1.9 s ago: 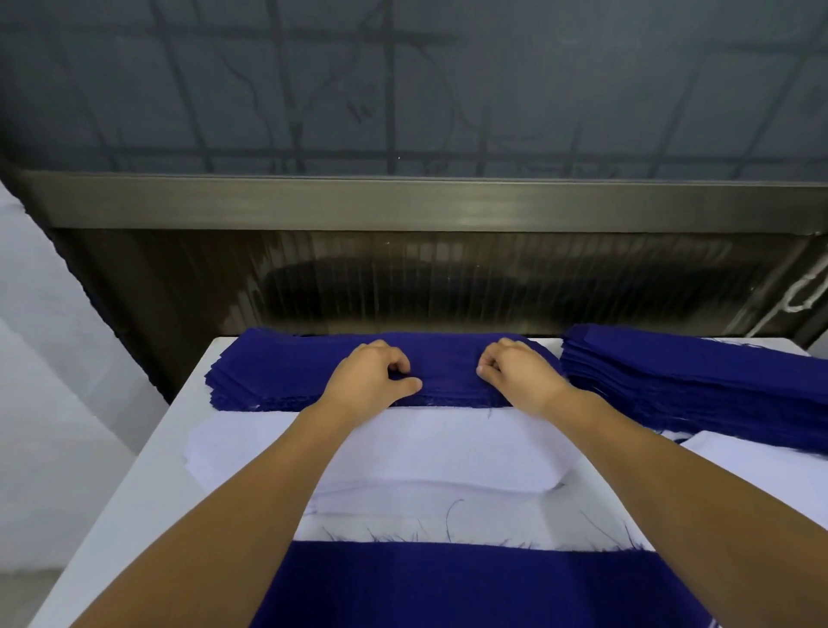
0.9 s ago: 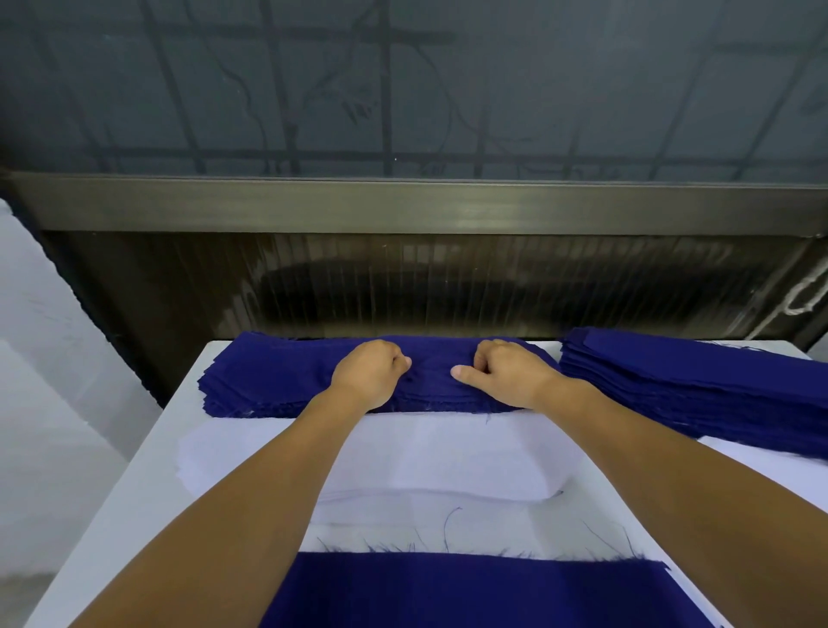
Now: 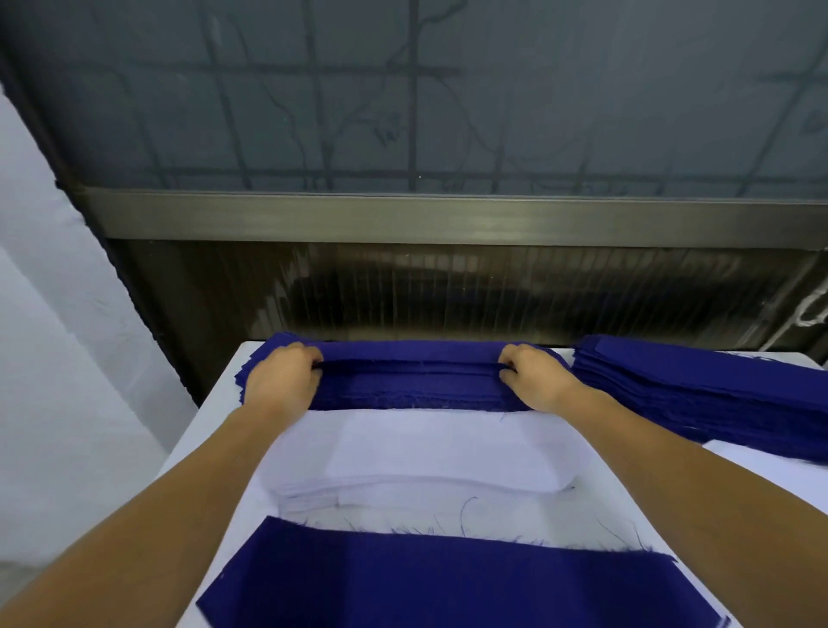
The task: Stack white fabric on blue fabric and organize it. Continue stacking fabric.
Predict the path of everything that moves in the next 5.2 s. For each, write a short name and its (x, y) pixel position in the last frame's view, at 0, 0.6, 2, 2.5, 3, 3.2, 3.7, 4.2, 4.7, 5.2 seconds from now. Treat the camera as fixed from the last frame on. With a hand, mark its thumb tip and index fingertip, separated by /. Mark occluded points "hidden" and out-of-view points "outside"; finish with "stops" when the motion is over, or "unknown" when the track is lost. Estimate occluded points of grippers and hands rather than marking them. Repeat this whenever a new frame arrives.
blue fabric piece: (409, 355) outside outside outside stops
white fabric piece: (417, 444) (417, 444) (417, 444) (417, 444) (444, 451) (444, 445) (427, 477) (472, 515) (469, 590) (471, 604)
left hand: (314, 363)/(322, 358) (307, 532)/(319, 539) (342, 561)/(318, 577) (458, 452)/(455, 441) (455, 433)/(451, 437) (427, 429)/(431, 433) (299, 465)/(308, 453) (330, 489)/(336, 491) (291, 620)/(318, 623) outside
right hand: (504, 366)/(500, 370) (614, 567)/(620, 578) (604, 569)/(624, 588) (516, 456)/(522, 459) (499, 441)/(517, 448) (508, 446)/(512, 443) (557, 481)/(556, 483) (648, 521)/(652, 538) outside outside

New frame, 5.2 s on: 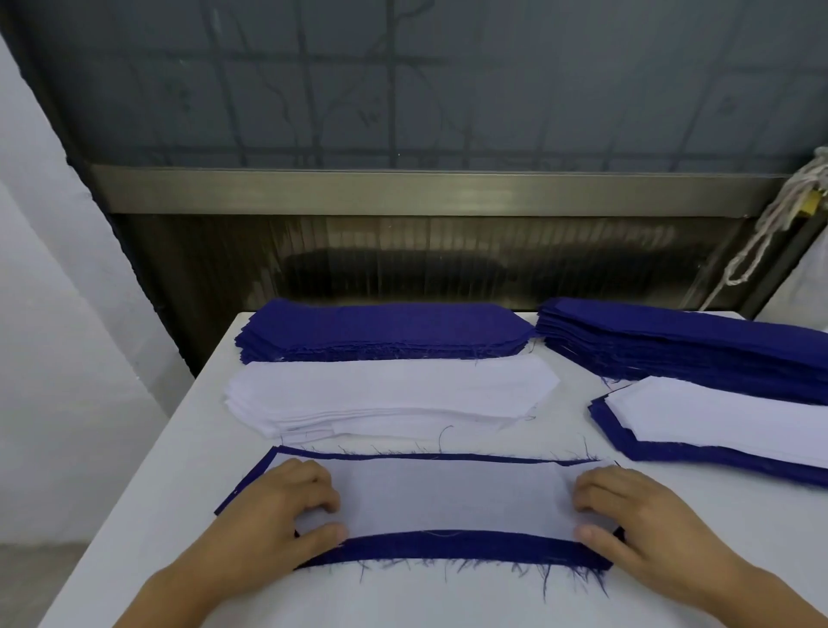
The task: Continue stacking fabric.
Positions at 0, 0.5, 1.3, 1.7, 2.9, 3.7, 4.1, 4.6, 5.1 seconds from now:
white fabric piece: (393, 386) (393, 386) (418, 387) (421, 388) (410, 400) (451, 487) (450, 494) (449, 499) (449, 501)
left hand: (343, 533)/(337, 528) (299, 498)/(299, 503) (441, 394)/(431, 387) (449, 378)/(433, 387) (286, 398)/(299, 396) (316, 520)/(331, 515) (358, 503)/(350, 504) (345, 491)/(346, 490) (413, 330)/(418, 321)
right hand: (575, 524)/(580, 521) (586, 498)/(583, 493) (489, 377)/(491, 389) (493, 367)/(503, 388) (521, 390)/(521, 393) (594, 502)/(582, 516) (556, 507)/(563, 514) (576, 500)/(574, 497) (482, 327)/(479, 322)

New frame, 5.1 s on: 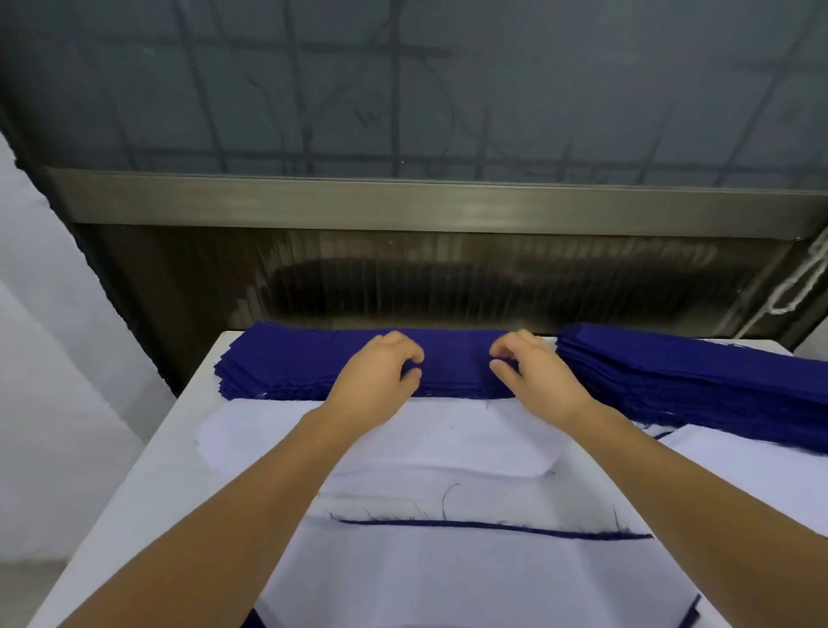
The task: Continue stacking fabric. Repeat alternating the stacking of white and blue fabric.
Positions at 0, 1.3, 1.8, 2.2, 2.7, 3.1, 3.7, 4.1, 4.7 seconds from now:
blue fabric piece: (391, 357) (402, 340) (434, 455) (455, 554) (445, 559) (446, 569) (446, 581) stops
left hand: (415, 366)/(421, 355) (314, 355)/(320, 352) (296, 451)/(313, 444) (300, 511)/(314, 514) outside/(289, 619) outside/(293, 618) (311, 584)/(280, 602) (401, 392)/(409, 378) (430, 370)/(423, 361)
right hand: (494, 363)/(491, 356) (484, 356)/(481, 356) (563, 470)/(561, 476) (609, 543)/(610, 556) outside/(612, 614) (642, 609)/(616, 617) (611, 590)/(635, 599) (506, 384)/(501, 385) (477, 363)/(476, 365)

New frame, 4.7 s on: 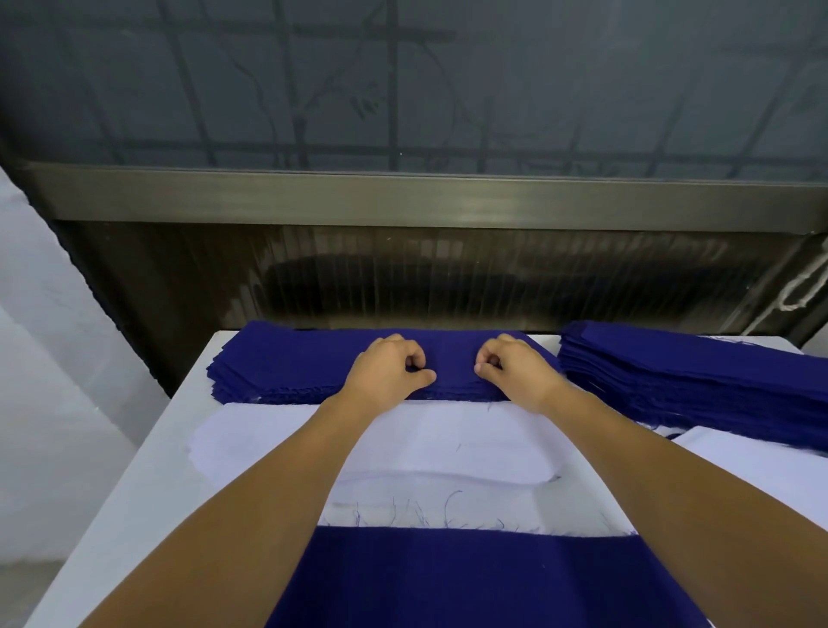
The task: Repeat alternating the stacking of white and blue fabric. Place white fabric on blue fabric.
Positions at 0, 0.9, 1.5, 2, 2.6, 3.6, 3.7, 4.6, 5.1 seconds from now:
blue fabric piece: (389, 359) (414, 354) (412, 346) (441, 542) (464, 603) outside outside outside outside
white fabric piece: (395, 439) (395, 439) (395, 439) (395, 439) (395, 439) (395, 439) (395, 439) (395, 439) (439, 437)
left hand: (430, 371)/(423, 362) (421, 341)/(416, 351) (335, 351)/(342, 346) (308, 506)/(316, 508) (281, 601)/(306, 596) outside outside (449, 454)/(443, 439) (439, 426)/(433, 428)
right hand: (479, 364)/(478, 366) (460, 361)/(472, 351) (501, 355)/(487, 346) (571, 517)/(574, 532) (631, 605)/(615, 592) outside outside (506, 441)/(510, 450) (486, 439)/(509, 443)

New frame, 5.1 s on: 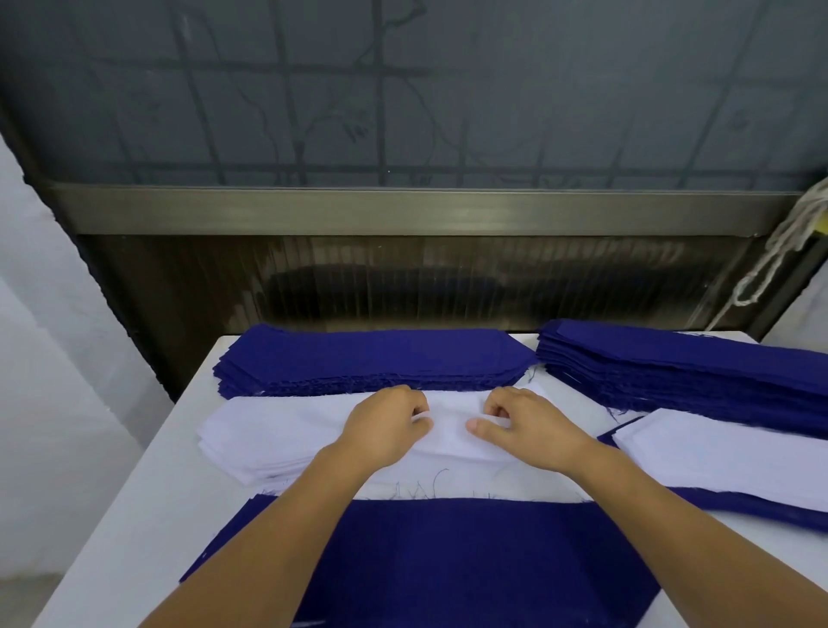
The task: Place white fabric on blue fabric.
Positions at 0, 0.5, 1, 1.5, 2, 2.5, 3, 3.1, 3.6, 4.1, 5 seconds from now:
white fabric piece: (427, 420) (398, 413) (437, 550) (439, 554) stops
white fabric piece: hidden hidden (386, 446) (386, 446) (386, 446) (386, 446) (411, 424) (424, 422) (416, 417) (390, 434) (444, 542)
left hand: (427, 412)/(423, 415) (289, 414)/(295, 411) (308, 526)/(312, 534) (277, 599)/(304, 591) (316, 594)/(297, 592) (404, 434)/(405, 422) (435, 427)/(424, 422) (423, 416)/(423, 419) (352, 417)/(358, 418) (272, 424)/(280, 419) (281, 582)/(303, 574)
right hand: (470, 421)/(490, 425) (499, 418)/(495, 420) (578, 531)/(593, 554) (595, 564)/(573, 567) (586, 603)/(589, 590) (489, 430)/(486, 419) (477, 405)/(483, 419) (476, 401)/(487, 421) (485, 417)/(484, 420) (501, 423)/(493, 426) (595, 569)/(581, 568)

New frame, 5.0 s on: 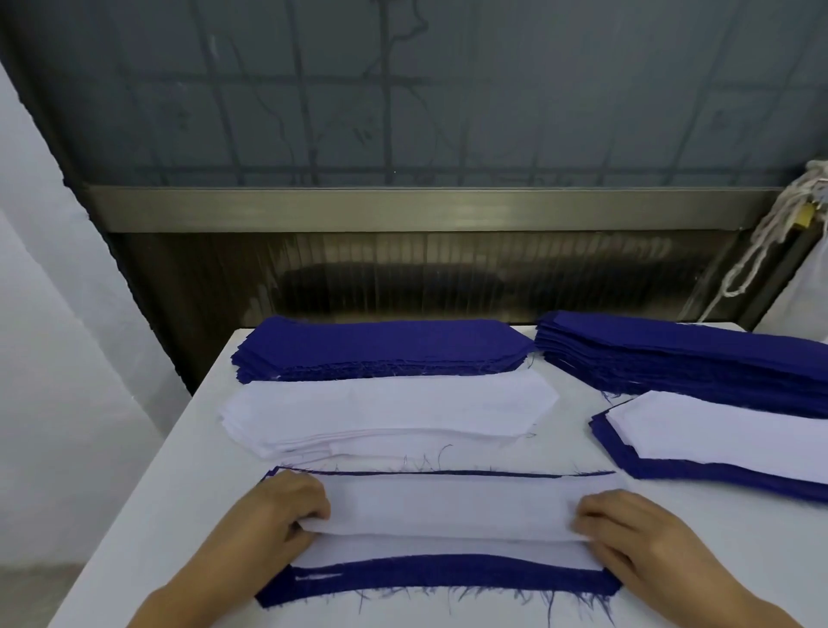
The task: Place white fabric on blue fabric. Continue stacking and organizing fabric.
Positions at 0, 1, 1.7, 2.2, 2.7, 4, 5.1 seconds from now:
blue fabric piece: (384, 341) (384, 341) (384, 341) (384, 341) (411, 333) (431, 449) (439, 526)
left hand: (301, 541)/(321, 532) (299, 518)/(300, 524) (393, 351)/(395, 334) (414, 349)/(404, 339) (398, 339)/(400, 332) (299, 415)/(310, 421) (303, 531)/(283, 542)
right hand: (586, 523)/(574, 529) (588, 499)/(596, 509) (475, 342)/(470, 338) (468, 340)/(468, 345) (450, 341)/(468, 349) (556, 427)/(547, 431) (582, 538)/(599, 544)

